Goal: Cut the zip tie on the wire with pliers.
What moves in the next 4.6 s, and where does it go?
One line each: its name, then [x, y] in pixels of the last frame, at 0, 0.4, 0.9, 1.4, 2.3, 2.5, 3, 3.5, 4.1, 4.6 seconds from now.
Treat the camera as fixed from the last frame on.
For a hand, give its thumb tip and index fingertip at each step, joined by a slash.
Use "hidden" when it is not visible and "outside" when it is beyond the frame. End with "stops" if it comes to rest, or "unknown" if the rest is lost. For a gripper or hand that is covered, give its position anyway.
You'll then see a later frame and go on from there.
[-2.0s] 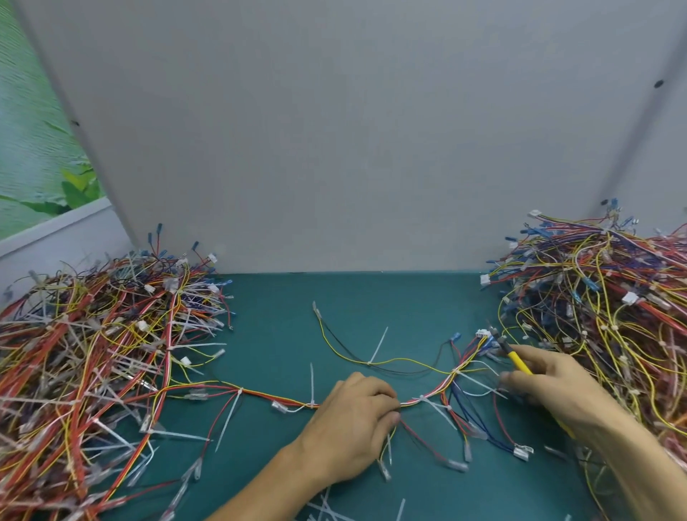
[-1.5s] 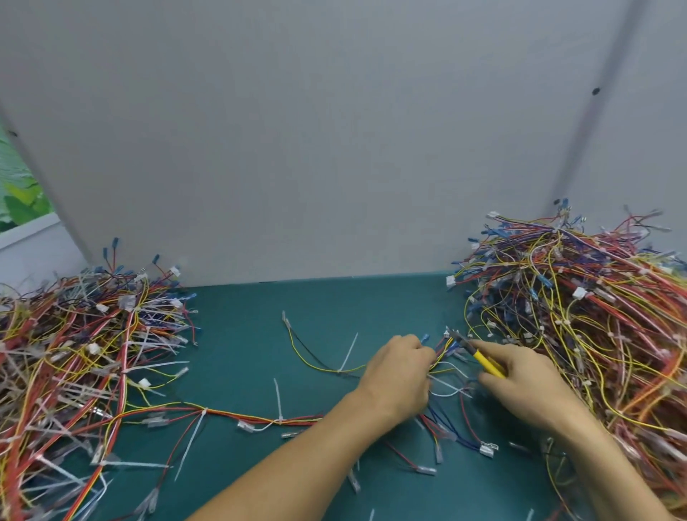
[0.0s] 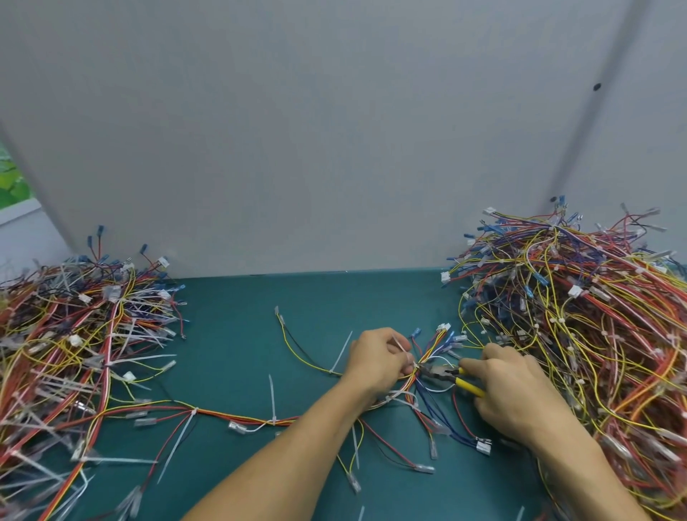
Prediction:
yellow-handled cutting pliers: [462, 381] [461, 380] [457, 382] [456, 383] [472, 426] [464, 420] [463, 426] [458, 426] [457, 424] [463, 396]
multicolored wire harness: [370, 408] [369, 408] [369, 410] [367, 410] [364, 425] [366, 425] [366, 425] [365, 425] [363, 411] [363, 411]
bunch of white zip tie tails: [401, 346] [404, 345] [404, 345] [402, 344] [409, 377] [409, 376] [407, 374] [407, 373] [393, 345] [385, 353]
left hand: [408, 357]/[411, 350] [413, 360]/[413, 353] [414, 361]/[412, 353] [412, 359]/[409, 350] [420, 392]/[423, 386] [421, 388]/[418, 392] [421, 385]/[418, 389] [422, 385]/[419, 389] [406, 363]/[403, 371] [385, 390]/[381, 372]
right hand: [474, 380]/[457, 364] [469, 377]/[458, 365] [470, 377]/[460, 369] [462, 380]/[454, 376] [471, 424]/[471, 406] [466, 419]/[464, 404] [473, 425]/[464, 409] [469, 427]/[462, 411] [465, 423]/[464, 412] [445, 396]/[460, 383]

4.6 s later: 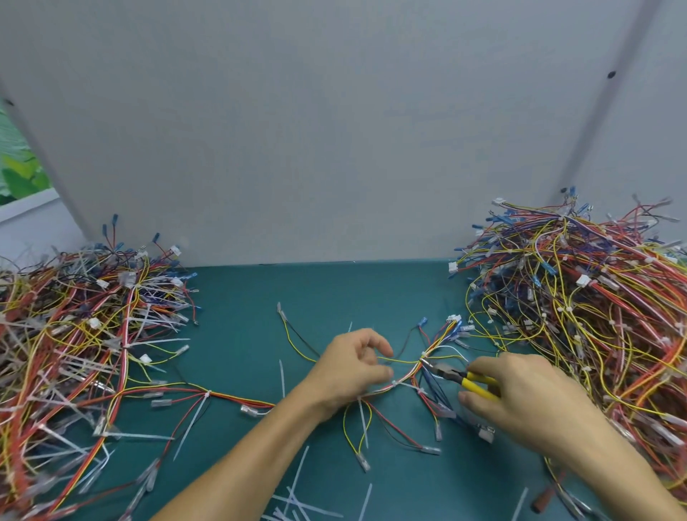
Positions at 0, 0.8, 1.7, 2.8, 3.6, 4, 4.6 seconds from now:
yellow-handled cutting pliers: [469, 381] [436, 380] [435, 379] [429, 376] [415, 394] [399, 390] [395, 385]
multicolored wire harness: [369, 394] [370, 396] [367, 396] [357, 393] [359, 390] [352, 394] [348, 394]
bunch of white zip tie tails: [393, 340] [381, 352] [381, 350] [358, 334] [348, 368] [346, 359] [339, 354]
left hand: [393, 375]/[389, 357] [391, 366]/[387, 366] [392, 365]/[389, 368] [378, 348]/[373, 348] [357, 375]/[348, 387] [354, 378]/[347, 387] [352, 377]/[346, 382]
right hand: [452, 381]/[466, 369] [424, 377]/[420, 360] [425, 381]/[426, 367] [428, 373]/[438, 372] [406, 386]/[409, 369] [395, 387]/[404, 379] [390, 382]/[401, 375]

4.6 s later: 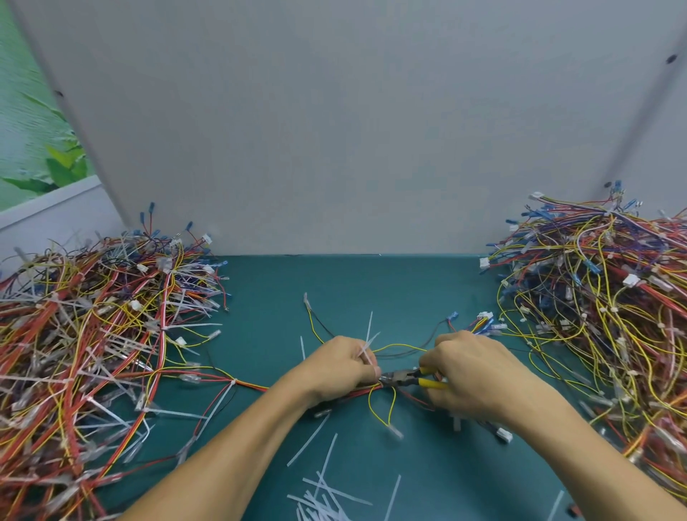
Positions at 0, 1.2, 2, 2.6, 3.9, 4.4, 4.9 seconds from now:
yellow-handled cutting pliers: [424, 379] [425, 372] [357, 391] [347, 392] [347, 380] [312, 389] [291, 383]
multicolored wire harness: [376, 386] [375, 382] [318, 395] [312, 395] [336, 392] [306, 396] [291, 410]
bunch of white zip tie tails: [367, 346] [315, 303] [296, 348] [290, 347] hidden [228, 373] [232, 344]
left hand: [380, 369]/[374, 374] [331, 318]/[330, 321] [312, 366]/[306, 374] [310, 366]/[303, 374] [212, 316]/[214, 324] [243, 384]/[242, 376] [244, 368]/[243, 368]
right hand: [420, 376]/[430, 370] [429, 372]/[442, 370] [353, 391]/[374, 387] [353, 391]/[370, 386] [343, 379]/[360, 375] [314, 385]/[330, 379] [286, 381]/[304, 376]

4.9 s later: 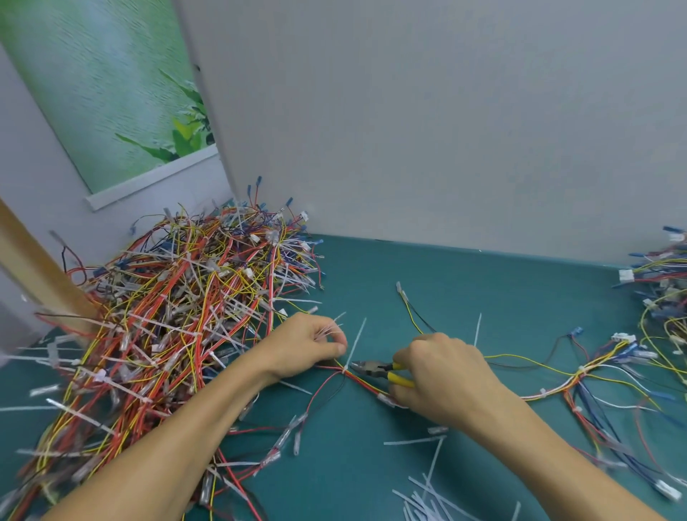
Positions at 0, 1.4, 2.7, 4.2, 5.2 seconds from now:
yellow-handled cutting pliers: [393, 375] [383, 378] [377, 382] [515, 330] [506, 317]
multicolored wire harness: [392, 403] [373, 391] [486, 405] [488, 403] [491, 402]
bunch of white zip tie tails: [333, 324] [340, 331] [333, 334] [479, 320] [468, 359]
left hand: [343, 350]/[343, 350] [359, 352]/[354, 355] [348, 346]/[339, 351] [488, 342]/[463, 331] [452, 345]/[458, 346]
right hand: [389, 372]/[405, 370] [380, 386]/[401, 382] [383, 381]/[390, 376] [499, 338]/[520, 340] [495, 330]/[503, 328]

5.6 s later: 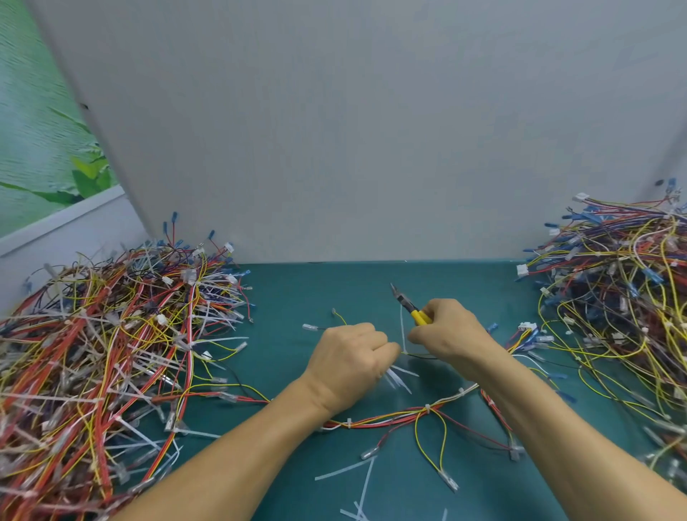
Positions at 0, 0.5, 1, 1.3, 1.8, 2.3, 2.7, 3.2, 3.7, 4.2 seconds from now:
yellow-handled cutting pliers: [421, 318] [416, 321] [421, 341] [464, 364] [447, 393] [444, 394] [445, 393] [442, 391] [446, 386] [437, 365]
bunch of white zip tie tails: [397, 376] [394, 357] [379, 338] [381, 340] [378, 344] [376, 345] [378, 343] [365, 333] [332, 354] outside
left hand: [366, 344]/[376, 359] [403, 359]/[394, 351] [404, 353]/[399, 357] [399, 357]/[392, 361] [398, 357]/[392, 362] [398, 356]/[393, 363] [399, 357]/[394, 361] [386, 343]/[381, 350] [341, 351]/[353, 345] outside/[420, 493]
right hand: [414, 335]/[419, 330] [399, 344]/[406, 333] [406, 363]/[406, 355] [476, 369]/[478, 376] [469, 382]/[456, 380] [460, 380]/[446, 381] [461, 383]/[455, 383] [457, 380]/[448, 379] [449, 387]/[441, 385] [432, 364]/[440, 363]

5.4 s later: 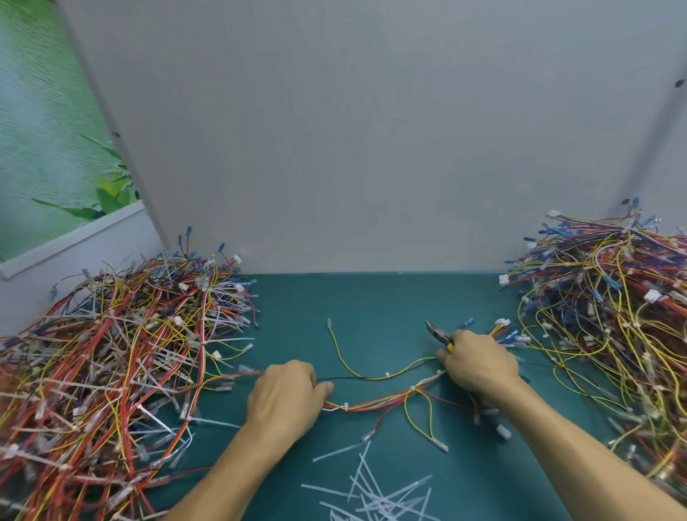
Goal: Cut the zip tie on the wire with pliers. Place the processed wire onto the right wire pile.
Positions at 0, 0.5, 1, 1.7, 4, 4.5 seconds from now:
yellow-handled cutting pliers: [450, 345] [475, 310] [476, 306] [513, 291] hidden outside
multicolored wire harness: [408, 392] [402, 381] [392, 364] [403, 308] hidden [673, 375]
left hand: [332, 376]/[311, 389] [331, 330]/[320, 313] [315, 317]/[315, 304] [301, 302]/[301, 284] [343, 350]/[341, 365] [345, 357]/[346, 368]
right hand: [445, 345]/[456, 348] [438, 312]/[449, 301] [440, 303]/[446, 292] [477, 279]/[486, 271] unknown

